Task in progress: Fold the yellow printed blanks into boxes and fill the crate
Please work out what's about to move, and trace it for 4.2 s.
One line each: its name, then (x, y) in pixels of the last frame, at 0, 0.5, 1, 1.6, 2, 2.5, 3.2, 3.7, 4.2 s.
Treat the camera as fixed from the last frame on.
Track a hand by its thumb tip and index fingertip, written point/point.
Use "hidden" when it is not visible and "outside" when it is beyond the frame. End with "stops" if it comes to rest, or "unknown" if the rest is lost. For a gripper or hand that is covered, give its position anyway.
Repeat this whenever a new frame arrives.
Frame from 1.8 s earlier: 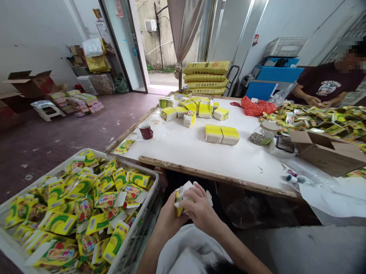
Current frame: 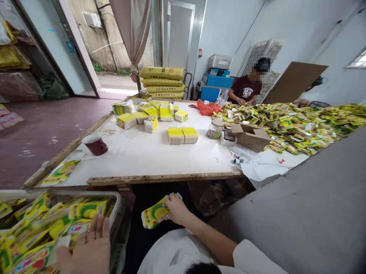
yellow printed box blank: (99, 225) (36, 230) stops
yellow printed box blank: hidden (157, 208) (133, 220) (136, 215) (147, 216) (151, 217) (146, 219) (143, 219) (81, 223)
stack of flat yellow blanks: (157, 213) (156, 213) (169, 203) (169, 203) (169, 203) (169, 203) (169, 203) (169, 203) (157, 210)
left hand: (78, 228)/(94, 221) (133, 213)/(132, 213) unknown
right hand: (164, 218)/(162, 206) (165, 217)/(166, 203) (153, 222)/(153, 214) (155, 212)/(149, 210) (152, 219)/(146, 209) (145, 211)/(143, 204) (154, 224)/(146, 219) (149, 221)/(142, 214) (156, 219)/(156, 201)

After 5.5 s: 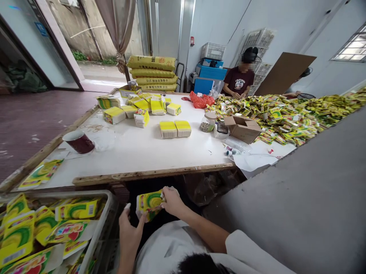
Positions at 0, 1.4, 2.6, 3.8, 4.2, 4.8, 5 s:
yellow printed box blank: (150, 202) (132, 221) (141, 210) outside stops
yellow printed box blank: hidden hidden hidden (153, 204) (153, 205) (125, 221) (127, 223)
stack of flat yellow blanks: (151, 209) (154, 204) (154, 204) (150, 211) (149, 212) (164, 200) (164, 200)
left hand: (144, 211)/(133, 204) (128, 220)/(116, 203) (139, 224)/(134, 207) (93, 230)/(82, 224) (128, 220)/(126, 211) (104, 227)/(123, 204) (116, 224)/(124, 207)
right hand: (161, 206)/(161, 196) (143, 209)/(139, 215) (149, 208)/(134, 198) (165, 208)/(159, 199) (167, 205)/(160, 198) (144, 224)/(142, 214) (142, 224)/(142, 213)

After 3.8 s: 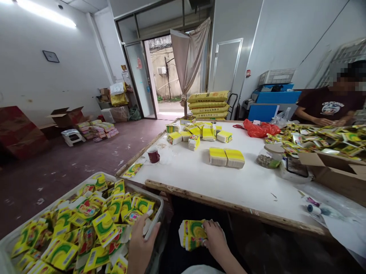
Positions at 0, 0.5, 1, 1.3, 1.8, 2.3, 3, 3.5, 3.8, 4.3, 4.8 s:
yellow printed box blank: (196, 231) (196, 232) (175, 231) (176, 235) (176, 228) (177, 229) (189, 233) (190, 236) (191, 234) (188, 233) (153, 211)
stack of flat yellow blanks: (194, 235) (193, 236) (210, 231) (210, 231) (210, 231) (210, 231) (210, 231) (210, 231) (210, 231) (210, 231) (195, 236)
left hand: (156, 223)/(149, 215) (177, 231)/(175, 222) (164, 225)/(175, 213) (171, 227)/(176, 217) (170, 225)/(179, 214) (171, 227)/(176, 220) (190, 246)/(186, 220) (192, 248)/(190, 228) (195, 249)/(191, 227) (189, 245)/(186, 225) (159, 219)/(157, 213)
right hand: (209, 243)/(203, 228) (211, 240)/(205, 227) (189, 245)/(189, 233) (188, 243)/(189, 231) (184, 243)/(187, 229) (181, 246)/(184, 234) (195, 231)/(192, 210) unknown

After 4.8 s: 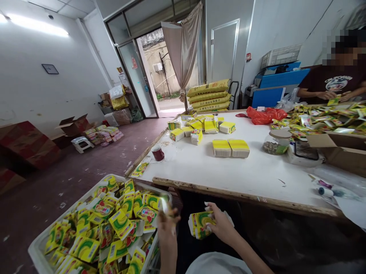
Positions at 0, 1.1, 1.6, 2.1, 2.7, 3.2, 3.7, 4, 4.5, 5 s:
yellow printed box blank: (160, 205) (136, 199) stops
yellow printed box blank: (204, 220) (202, 210) (187, 222) (189, 218) (196, 221) (201, 225) (198, 222) (199, 226) (195, 226) (195, 225)
stack of flat yellow blanks: (202, 225) (218, 220) stops
left hand: (167, 213)/(165, 207) (183, 218)/(176, 211) (184, 215)/(191, 208) (185, 216)/(189, 217) (205, 240)/(199, 217) (204, 240)/(199, 226) (204, 237)/(195, 222) (205, 238)/(196, 216) (206, 244)/(204, 221) (201, 241)/(193, 223)
right hand: (207, 228)/(202, 208) (215, 223)/(215, 217) (201, 235)/(201, 221) (194, 234)/(199, 226) (203, 232)/(193, 231) (203, 211)/(206, 204) (201, 215)/(203, 199) (200, 215)/(192, 215) (200, 236)/(188, 216) (207, 229)/(193, 222)

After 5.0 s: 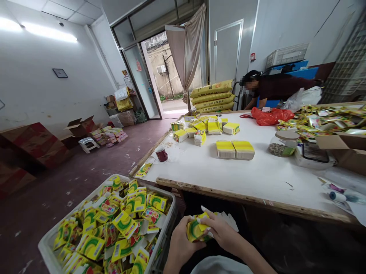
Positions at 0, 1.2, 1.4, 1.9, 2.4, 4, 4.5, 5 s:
yellow printed box blank: (198, 227) (123, 223) stops
yellow printed box blank: hidden (209, 223) (206, 221) (182, 225) (187, 226) (200, 223) (203, 230) (204, 230)
stack of flat yellow blanks: (223, 223) (207, 228) (228, 223) stops
left hand: (205, 243)/(197, 225) (189, 220)/(189, 221) (187, 220)/(186, 221) (168, 216)/(182, 214) (186, 215)/(183, 214) (206, 231)/(196, 212) (206, 245)/(205, 227) (208, 244)/(203, 219)
right hand: (211, 231)/(197, 223) (223, 237)/(216, 220) (221, 233)/(217, 223) (195, 251)/(197, 234) (200, 246)/(197, 233) (203, 227)/(193, 211) unknown

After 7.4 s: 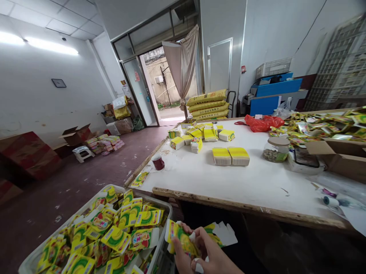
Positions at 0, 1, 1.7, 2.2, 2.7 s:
yellow printed box blank: (181, 239) (201, 230) (208, 235) (207, 234) (200, 232)
right hand: (192, 268)/(195, 245) (205, 240)/(198, 249) (203, 231)/(200, 222) (206, 229)/(196, 219) (210, 236)/(198, 218)

